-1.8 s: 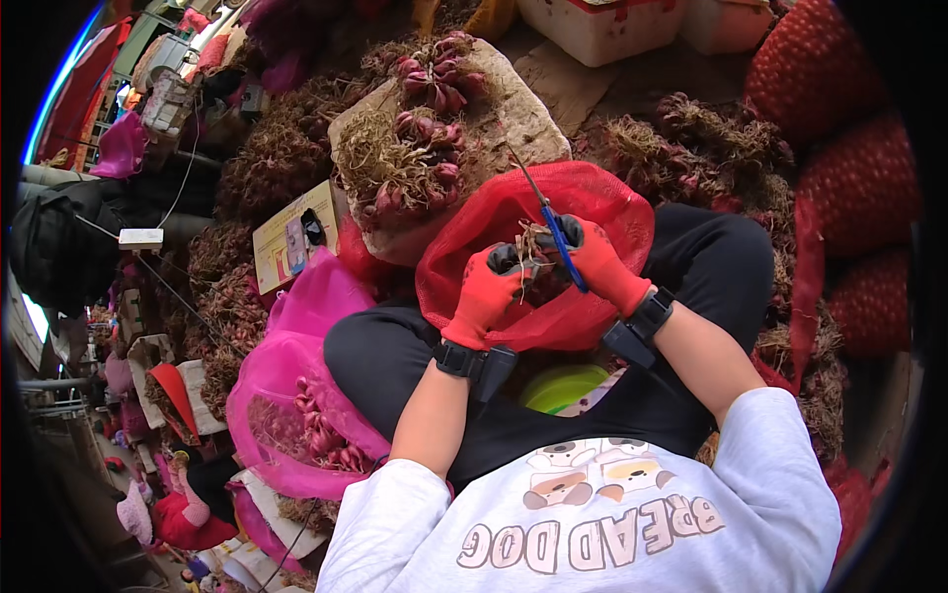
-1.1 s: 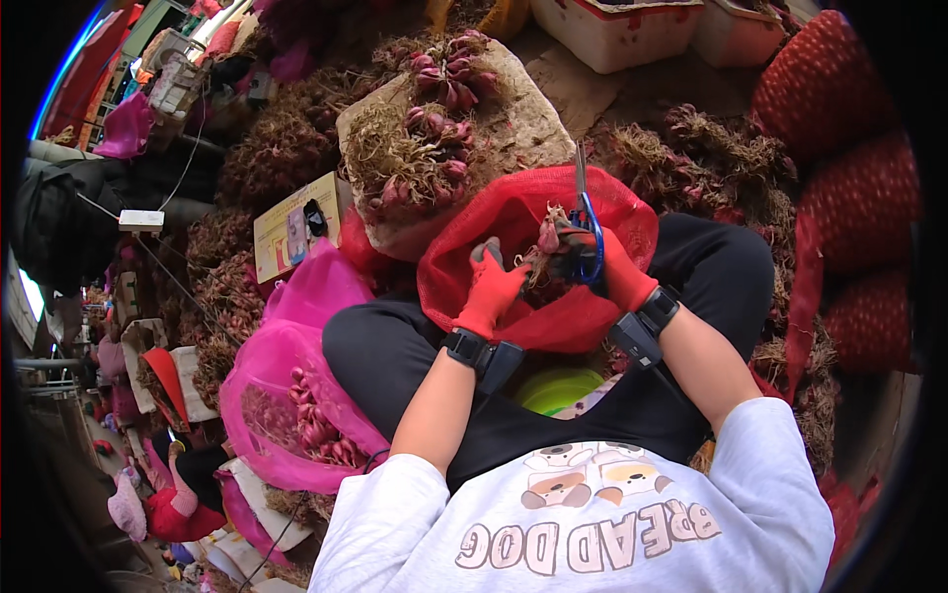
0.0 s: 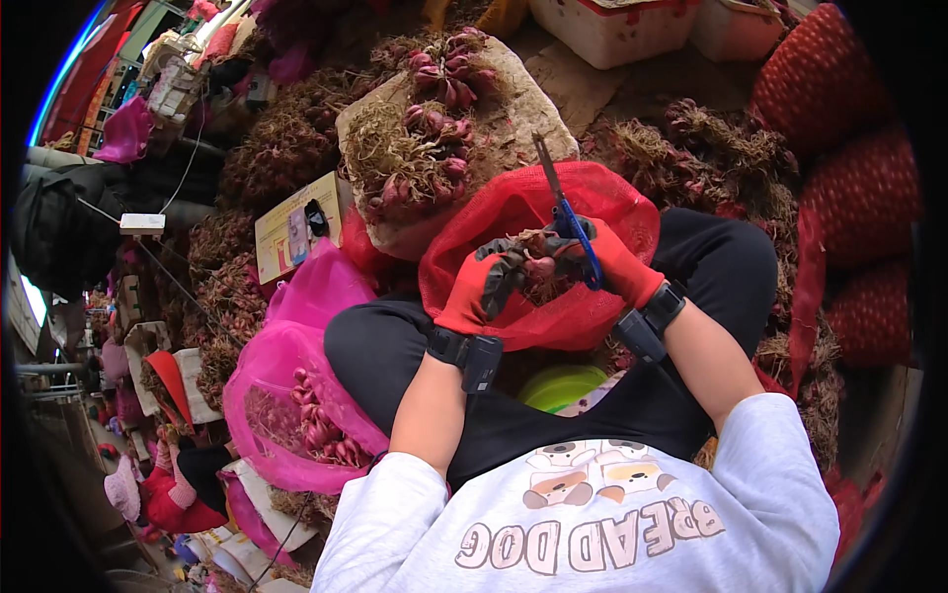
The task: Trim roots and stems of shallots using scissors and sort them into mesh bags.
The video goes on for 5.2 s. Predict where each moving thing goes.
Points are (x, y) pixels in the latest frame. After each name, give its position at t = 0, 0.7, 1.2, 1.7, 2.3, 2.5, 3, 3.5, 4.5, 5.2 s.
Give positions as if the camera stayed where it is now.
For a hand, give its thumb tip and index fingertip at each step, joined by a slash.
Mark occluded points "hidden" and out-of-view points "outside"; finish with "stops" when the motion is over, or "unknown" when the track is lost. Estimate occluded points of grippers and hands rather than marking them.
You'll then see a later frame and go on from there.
blue-handled scissors: (566, 211) (583, 202) (561, 215) (536, 244) (576, 206) (581, 204) (597, 202) (602, 188) (580, 192) (567, 203)
small cluster of shallots: (536, 258) (542, 243) (535, 261) (517, 261) (542, 255) (549, 251) (548, 235) (567, 220) (536, 232) (534, 249)
left hand: (524, 262)/(530, 259) (507, 247)/(507, 243) (523, 249)/(534, 241) (522, 255)/(527, 248) (519, 244)/(521, 235) (527, 245)/(539, 236) (530, 260)/(533, 234) (503, 252)/(490, 225) (524, 237)/(543, 227) (526, 249)/(523, 225)
right hand: (553, 248)/(548, 237) (555, 242)/(545, 230) (552, 253)/(547, 237) (547, 261)/(553, 229) (560, 238)/(548, 225) (569, 236)/(558, 223) (571, 224)/(560, 222) (576, 217)/(559, 202) (559, 228)/(556, 217) (555, 242)/(546, 236)

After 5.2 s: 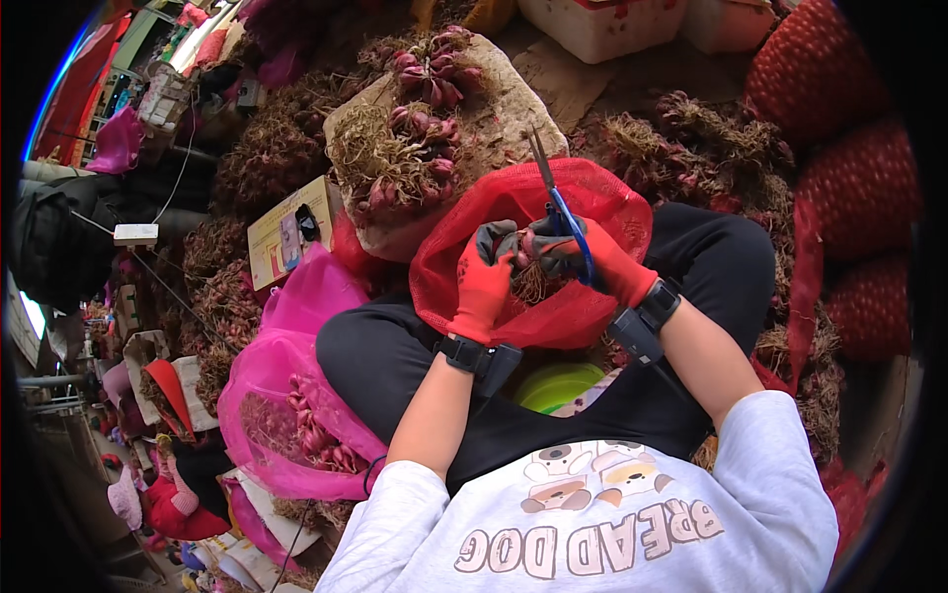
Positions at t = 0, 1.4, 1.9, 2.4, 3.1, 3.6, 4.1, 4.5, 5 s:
blue-handled scissors: (557, 200) (540, 209) (549, 207) (548, 204) (531, 223) (538, 214) (535, 219) (555, 201) (545, 209)
small cluster of shallots: (524, 248) (512, 246) (520, 248) (521, 239) (515, 238) (522, 235) (526, 247) (545, 249) (530, 235)
left hand: (517, 248)/(514, 224) (510, 242)/(527, 242) (503, 234)/(525, 239) (521, 241)/(537, 238) (520, 252)/(520, 245) (530, 263)/(519, 245) (538, 258)/(534, 238) (518, 259)/(532, 246) (511, 246)/(515, 232)
right hand: (546, 240)/(537, 234) (530, 242)/(530, 216) (541, 235)/(545, 212) (539, 234)/(542, 210) (534, 249)/(539, 217) (537, 253)/(536, 229) (543, 248)/(539, 227) (560, 226)/(560, 210) (545, 238)/(533, 233)

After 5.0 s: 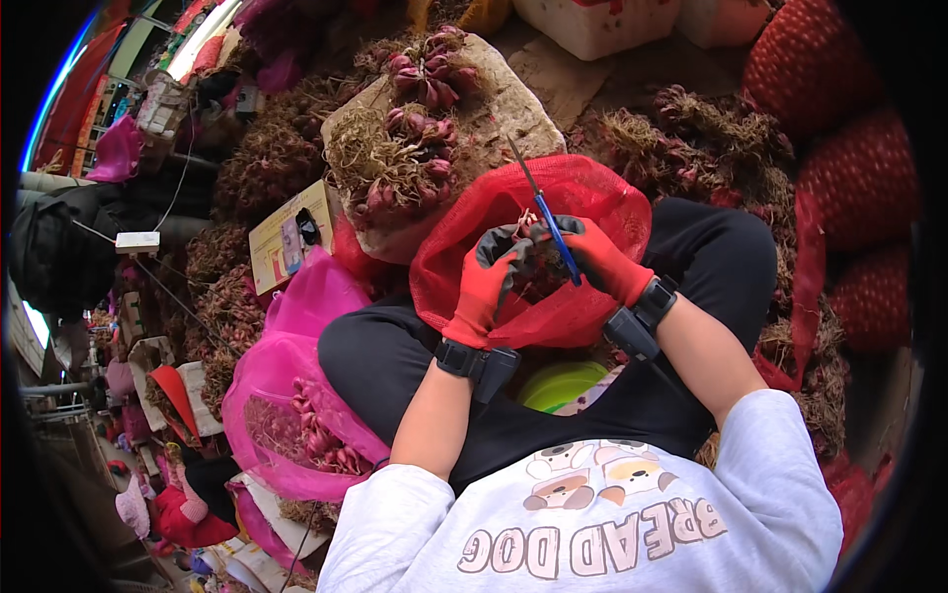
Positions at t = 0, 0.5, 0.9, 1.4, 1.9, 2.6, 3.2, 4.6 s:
blue-handled scissors: (544, 208) (536, 219) (565, 197) (560, 197) (576, 191) (566, 198) (565, 199) (544, 203)
small cluster of shallots: (529, 234) (520, 247) (535, 240) (541, 238) (540, 232) (538, 231) (535, 253) (528, 238)
left hand: (510, 246)/(514, 231) (515, 259)/(519, 254) (516, 242)/(524, 235) (536, 254)/(540, 240) (545, 267)/(540, 235) (523, 241)/(517, 218) (546, 259)/(536, 247) (528, 247)/(525, 235)
right hand: (544, 236)/(532, 232) (536, 248)/(535, 243) (551, 233)/(545, 226) (548, 213)/(538, 216) (561, 211)/(551, 211) (553, 217)/(538, 213) (550, 229)/(539, 223) (540, 232)/(540, 232)

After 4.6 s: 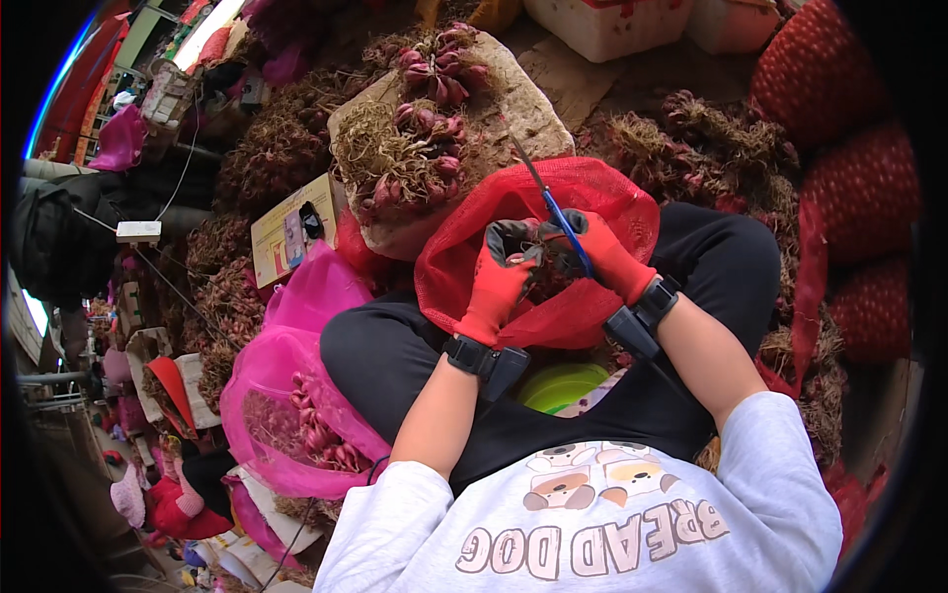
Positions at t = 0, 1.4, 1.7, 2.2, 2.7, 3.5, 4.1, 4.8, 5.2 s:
blue-handled scissors: (551, 203) (571, 188) (558, 231) (555, 234) (564, 238) (544, 254) (550, 232) (580, 207) (589, 202)
small cluster of shallots: (535, 239) (527, 234) (477, 212) (482, 214) (482, 210) (482, 237) (518, 234) (505, 230) (468, 236)
left hand: (534, 247)/(531, 235) (510, 234)/(511, 213) (463, 216)/(461, 196) (477, 222)/(468, 201) (483, 222)/(465, 192) (457, 222)/(473, 211) (507, 229)/(509, 212) (523, 259)/(515, 223) (493, 253)/(483, 229)
right hand: (547, 233)/(546, 232) (563, 226)/(568, 211) (573, 259)/(582, 227) (574, 265)/(579, 237) (559, 268)/(578, 247) (548, 286)/(563, 251) (548, 252)/(547, 259) (571, 244)/(571, 236) (582, 244)/(588, 219)

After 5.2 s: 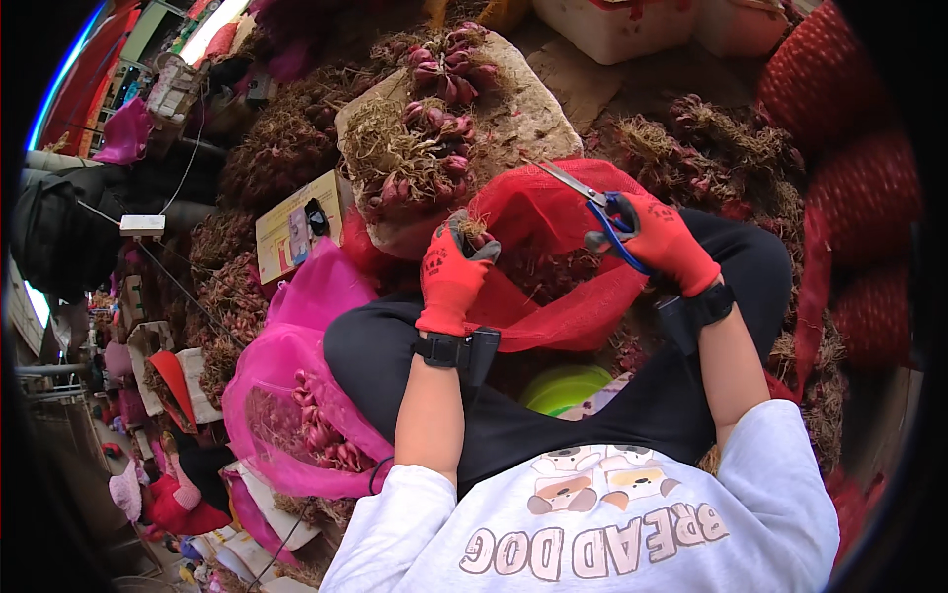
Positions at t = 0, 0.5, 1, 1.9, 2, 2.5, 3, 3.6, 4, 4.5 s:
blue-handled scissors: (595, 205) (586, 188) (575, 197) (568, 252) (569, 255) (572, 260) (570, 261) (575, 257) (577, 255) (584, 247)
small cluster of shallots: (474, 237) (539, 255) (558, 247) (511, 234) (513, 235) (520, 245) (528, 254) (520, 245) (510, 240) (505, 224)
left hand: (500, 254)/(489, 230) (517, 240)/(525, 232) (549, 248)/(559, 247) (503, 238)/(512, 226) (506, 238)/(513, 224) (527, 255)/(524, 237) (529, 250)/(530, 243) (509, 235)/(516, 225) (506, 232)/(510, 216) (504, 234)/(495, 199)
right hand: (588, 246)/(594, 222) (570, 230)/(567, 223) (561, 231)/(560, 216) (562, 286)/(581, 250) (568, 281)/(584, 257) (572, 285)/(584, 266) (570, 286)/(590, 270) (582, 279)/(598, 262) (585, 276)/(598, 255) (581, 273)/(588, 258)

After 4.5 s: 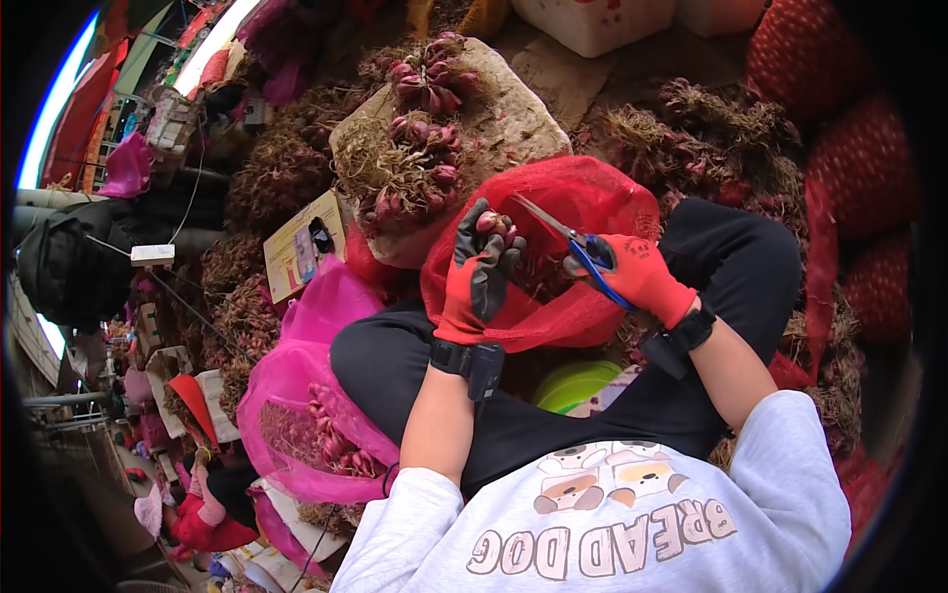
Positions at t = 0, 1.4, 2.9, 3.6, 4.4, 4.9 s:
blue-handled scissors: (576, 243) (635, 312) (640, 253) (589, 239) (549, 230) (557, 240)
single pink shallot: hidden hidden hidden (471, 285) (493, 283) hidden
left hand: (495, 237)/(484, 204) (299, 439)/(279, 430) (565, 292)/(560, 289) (453, 300)/(463, 299) (481, 318)/(481, 299) (330, 463)/(323, 467)
right hand: (574, 269)/(582, 253) (629, 297)/(637, 286) (649, 264)/(665, 254) (605, 259)/(618, 250) (553, 262)/(566, 238) (576, 250)/(593, 233)

